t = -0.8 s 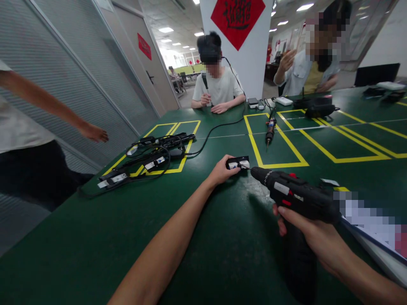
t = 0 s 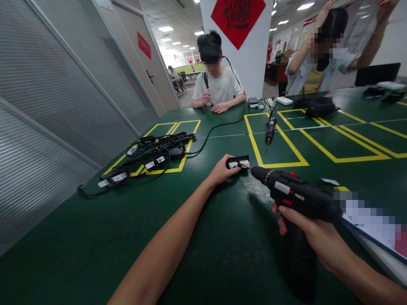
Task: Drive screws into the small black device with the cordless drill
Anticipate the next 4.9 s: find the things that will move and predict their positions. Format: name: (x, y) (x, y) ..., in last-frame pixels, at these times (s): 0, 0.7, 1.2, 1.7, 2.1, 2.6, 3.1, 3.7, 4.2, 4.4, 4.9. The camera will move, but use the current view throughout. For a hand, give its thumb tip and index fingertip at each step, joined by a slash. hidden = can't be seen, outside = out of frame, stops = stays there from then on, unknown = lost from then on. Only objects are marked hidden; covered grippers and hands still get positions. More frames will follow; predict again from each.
right hand: (283, 206)/(274, 212) (283, 206)/(274, 212) (284, 205)/(275, 212) (284, 205)/(274, 210) (284, 205)/(274, 210) (283, 207)/(274, 212) (282, 206)/(274, 213) (283, 206)/(274, 210) (283, 212)/(278, 219) stops

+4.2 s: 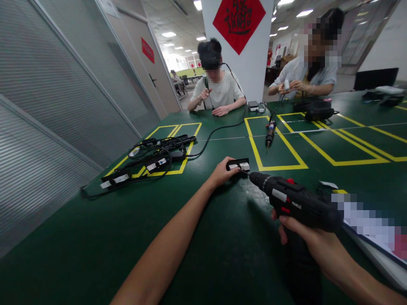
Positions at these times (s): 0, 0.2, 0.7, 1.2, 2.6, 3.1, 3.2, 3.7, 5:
right hand: (282, 214)/(277, 221) (282, 214)/(277, 220) (283, 214)/(278, 222) (282, 214)/(276, 221) (282, 214)/(278, 225) (283, 215)/(278, 227) (283, 215)/(276, 224) (280, 214)/(281, 235) (282, 213)/(281, 230)

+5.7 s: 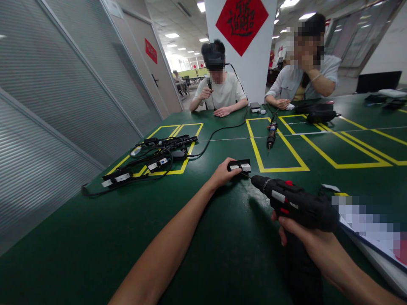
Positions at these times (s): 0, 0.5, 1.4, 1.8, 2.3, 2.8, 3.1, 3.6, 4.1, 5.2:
black cordless drill: (296, 215) (296, 215) (270, 209) (274, 216) stops
left hand: (241, 170)/(238, 163) (241, 170)/(238, 163) (243, 177)/(243, 163) (242, 176)/(243, 168) (242, 176)/(242, 170) (243, 177)/(245, 168) (243, 176)/(245, 168) (205, 184)/(211, 178) (174, 194)/(175, 189) (244, 173)/(237, 160)
right hand: (282, 214)/(277, 227) (283, 215)/(276, 222) (275, 224)/(273, 191) (251, 180)/(251, 169) (247, 174)/(245, 168) unknown

